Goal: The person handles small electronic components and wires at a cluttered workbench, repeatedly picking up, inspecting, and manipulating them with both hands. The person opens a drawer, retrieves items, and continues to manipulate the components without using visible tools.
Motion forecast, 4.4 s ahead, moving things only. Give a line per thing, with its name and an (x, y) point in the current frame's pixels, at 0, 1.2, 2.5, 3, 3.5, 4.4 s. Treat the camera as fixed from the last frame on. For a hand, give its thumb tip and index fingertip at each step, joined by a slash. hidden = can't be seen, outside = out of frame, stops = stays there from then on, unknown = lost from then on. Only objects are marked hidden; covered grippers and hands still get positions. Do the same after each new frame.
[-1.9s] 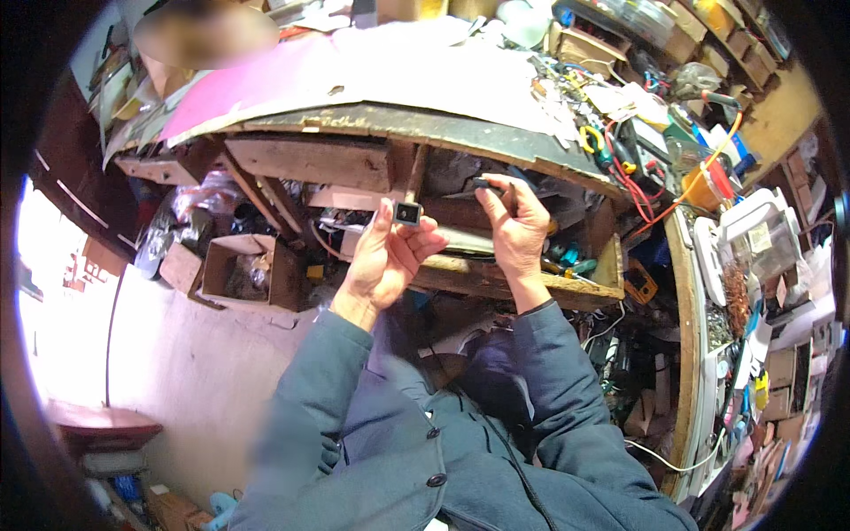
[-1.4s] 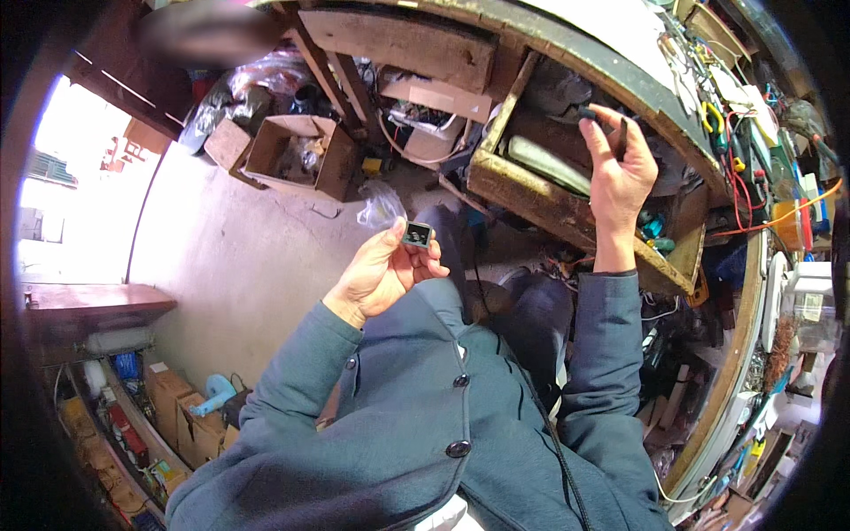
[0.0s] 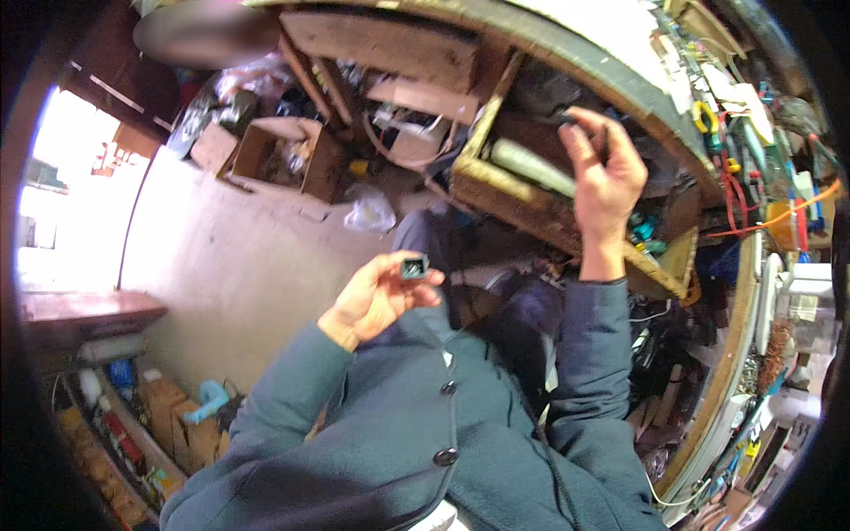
black square switch housing: (413, 267) outside outside stops
small black switch cap: (566, 119) (546, 119) (529, 111) (539, 122) (525, 171) (521, 179)
small white plastic switch insert: hidden hidden (535, 113) (546, 124) (530, 173) (527, 180)
thin dark metal tweezers: (602, 143) (564, 130) (600, 136) (597, 139) (580, 174) (576, 178)
left hand: (390, 253)/(421, 258) (523, 2)/outside (529, 122)/(535, 103) (539, 130)/(541, 117) (520, 178)/(524, 162) (515, 189)/(517, 173)
right hand: (565, 130)/(574, 114) (548, 134)/(556, 124) (613, 125)/(588, 124) (574, 129)/(582, 119) (560, 167)/(562, 161) (551, 172)/(552, 169)

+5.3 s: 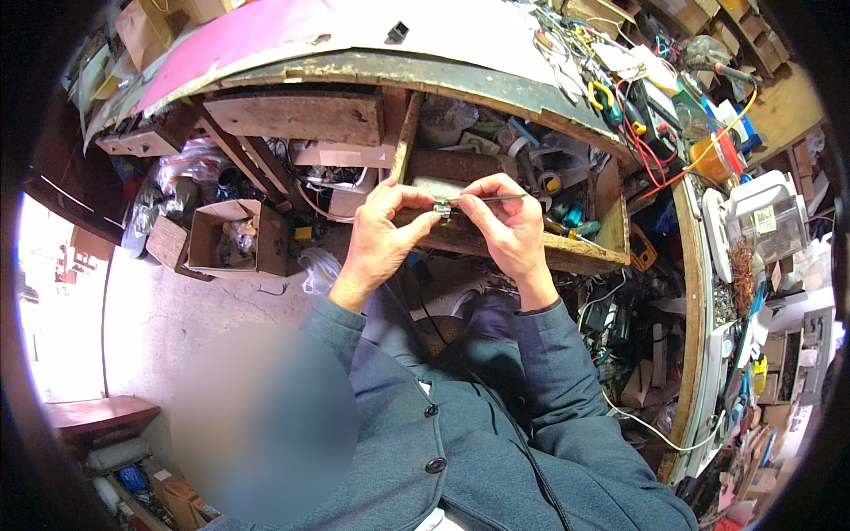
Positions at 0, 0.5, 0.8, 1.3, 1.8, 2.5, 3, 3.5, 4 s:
thin dark metal tweezers: (491, 198) (486, 210) (484, 219) (483, 226) (472, 244) (469, 189) (462, 169) (473, 167) (470, 199)
left hand: (434, 218)/(427, 206) (435, 215)/(432, 206) (436, 218)/(432, 206) (436, 213)/(432, 200) (430, 214)/(428, 200) (429, 214)/(429, 200) (429, 218)/(426, 206) (434, 218)/(431, 203) (433, 205)/(434, 189)
right hand: (461, 202)/(465, 197) (456, 207)/(458, 198) (454, 211)/(453, 201) (450, 216)/(451, 204) (445, 219)/(441, 207) (444, 195)/(441, 192) (440, 187)/(440, 182) (445, 187)/(452, 185) (449, 196)/(453, 185)

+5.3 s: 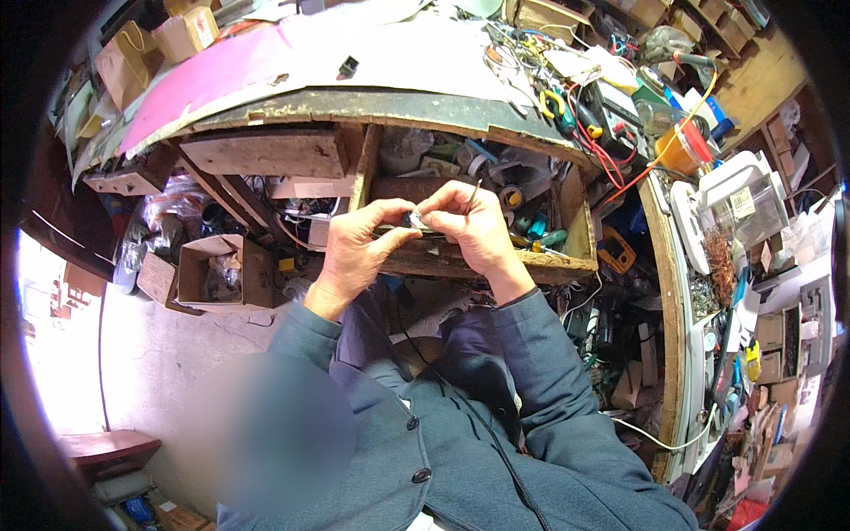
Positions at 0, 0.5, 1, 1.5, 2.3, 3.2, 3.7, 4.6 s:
small black switch cap: (408, 219) (392, 209) (384, 195) (311, 75) stops
small white plastic switch insert: (416, 219) (422, 209) (422, 206) (418, 210) (423, 200) (416, 207) stops
thin dark metal tweezers: (473, 195) (481, 193) (480, 193) (485, 196) (487, 198) (478, 203) (482, 203) (464, 226)
left hand: (413, 233)/(412, 208) (399, 222)/(396, 196) (388, 209)/(385, 185) (318, 84)/(303, 68) (426, 211)/(422, 194) (416, 213)/(415, 200) (416, 214)/(416, 198) (410, 211)/(408, 187)
right hand: (424, 216)/(424, 213) (431, 208)/(428, 194) (430, 207)/(427, 192) (427, 211)/(427, 197) (434, 200)/(433, 193) (427, 206)/(426, 196) (427, 208)/(428, 193) (421, 218)/(428, 199)

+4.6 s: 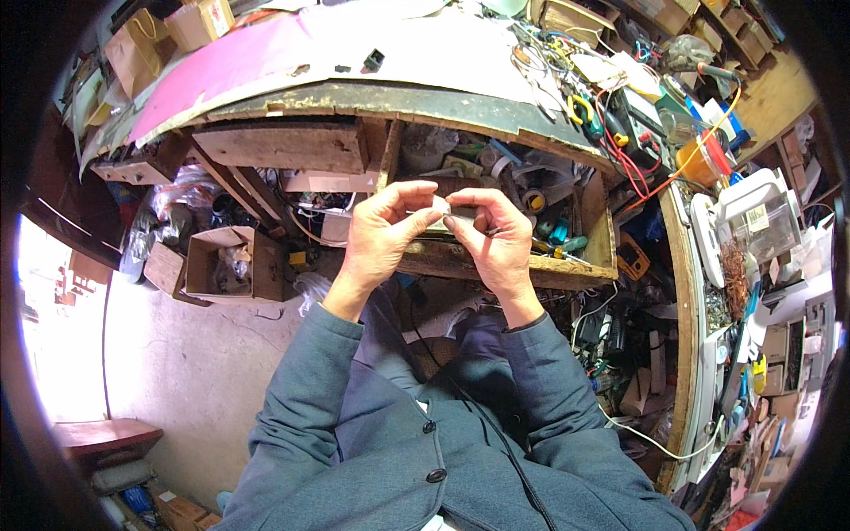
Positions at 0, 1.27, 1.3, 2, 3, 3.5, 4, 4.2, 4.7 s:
left hand: (437, 213)/(435, 187) (436, 222)/(433, 199) (435, 222)/(434, 199) (438, 220)/(434, 201) (437, 217)/(434, 196) (427, 210)/(430, 192) (431, 212)/(436, 201) (432, 209)/(439, 207) (433, 206)/(439, 212)

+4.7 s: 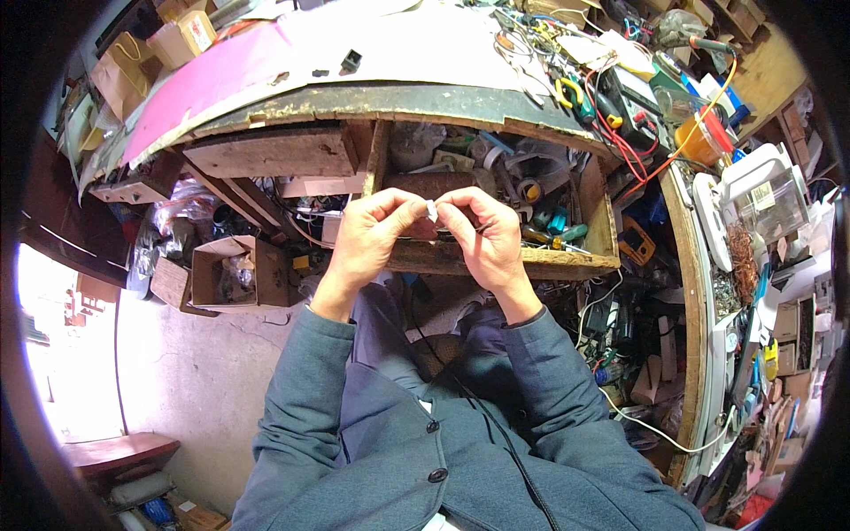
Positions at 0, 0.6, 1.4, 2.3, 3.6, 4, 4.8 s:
small white plastic switch insert: (432, 210) (431, 209) (431, 206) (433, 209) (406, 192) (412, 199) (410, 203)
thin dark metal tweezers: (479, 227) (478, 228) (476, 221) hidden (476, 200) (459, 199) (464, 203)
left hand: (421, 205)/(428, 210) (417, 200)/(426, 219) (418, 208)/(425, 195) (431, 221)/(429, 201) (399, 200)/(405, 182) (407, 209)/(411, 188) (407, 211)/(409, 191)
right hand: (440, 210)/(437, 209) (441, 206)/(439, 207) (437, 207)/(435, 197) (441, 207)/(434, 196) (445, 208)/(447, 188) (432, 204)/(433, 194) (430, 210)/(433, 200)

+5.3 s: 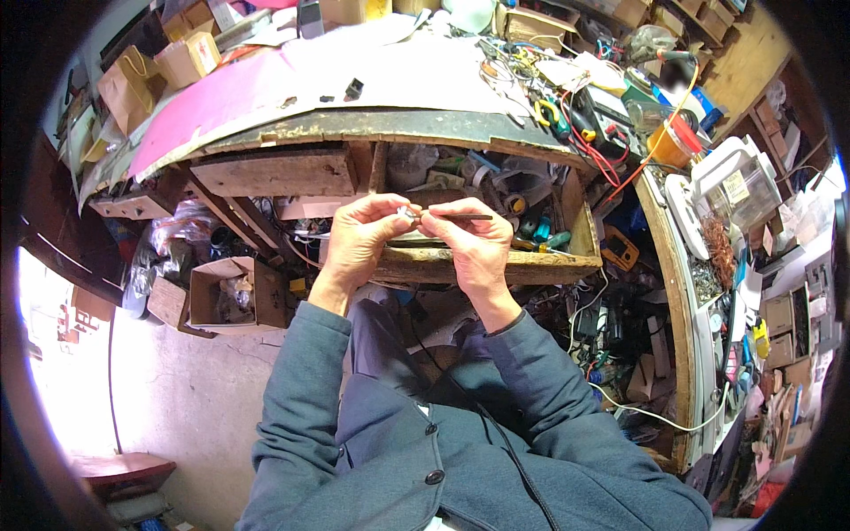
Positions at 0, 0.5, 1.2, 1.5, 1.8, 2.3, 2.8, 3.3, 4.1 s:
small white plastic switch insert: (406, 214) (401, 211) (403, 206) (419, 216) (423, 229) (419, 222) (412, 215) (386, 155) hidden
thin dark metal tweezers: (460, 216) (453, 217) (456, 209) (459, 201) (443, 205) (471, 188) (479, 192) stops
left hand: (404, 221)/(405, 204) (395, 217)/(396, 200) (400, 214)/(402, 195) (415, 222)/(421, 200) (420, 229)/(427, 200) (414, 226)/(420, 207) (403, 212)/(416, 204) (387, 161)/(385, 149) (442, 205)/(446, 214)
right hand: (429, 218)/(434, 209) (422, 219)/(425, 209) (424, 209)/(428, 204) (441, 193)/(438, 198) (427, 215)/(428, 216) (451, 197)/(449, 204) (459, 199)/(456, 209) (457, 202)/(455, 207) (463, 197)/(458, 206)

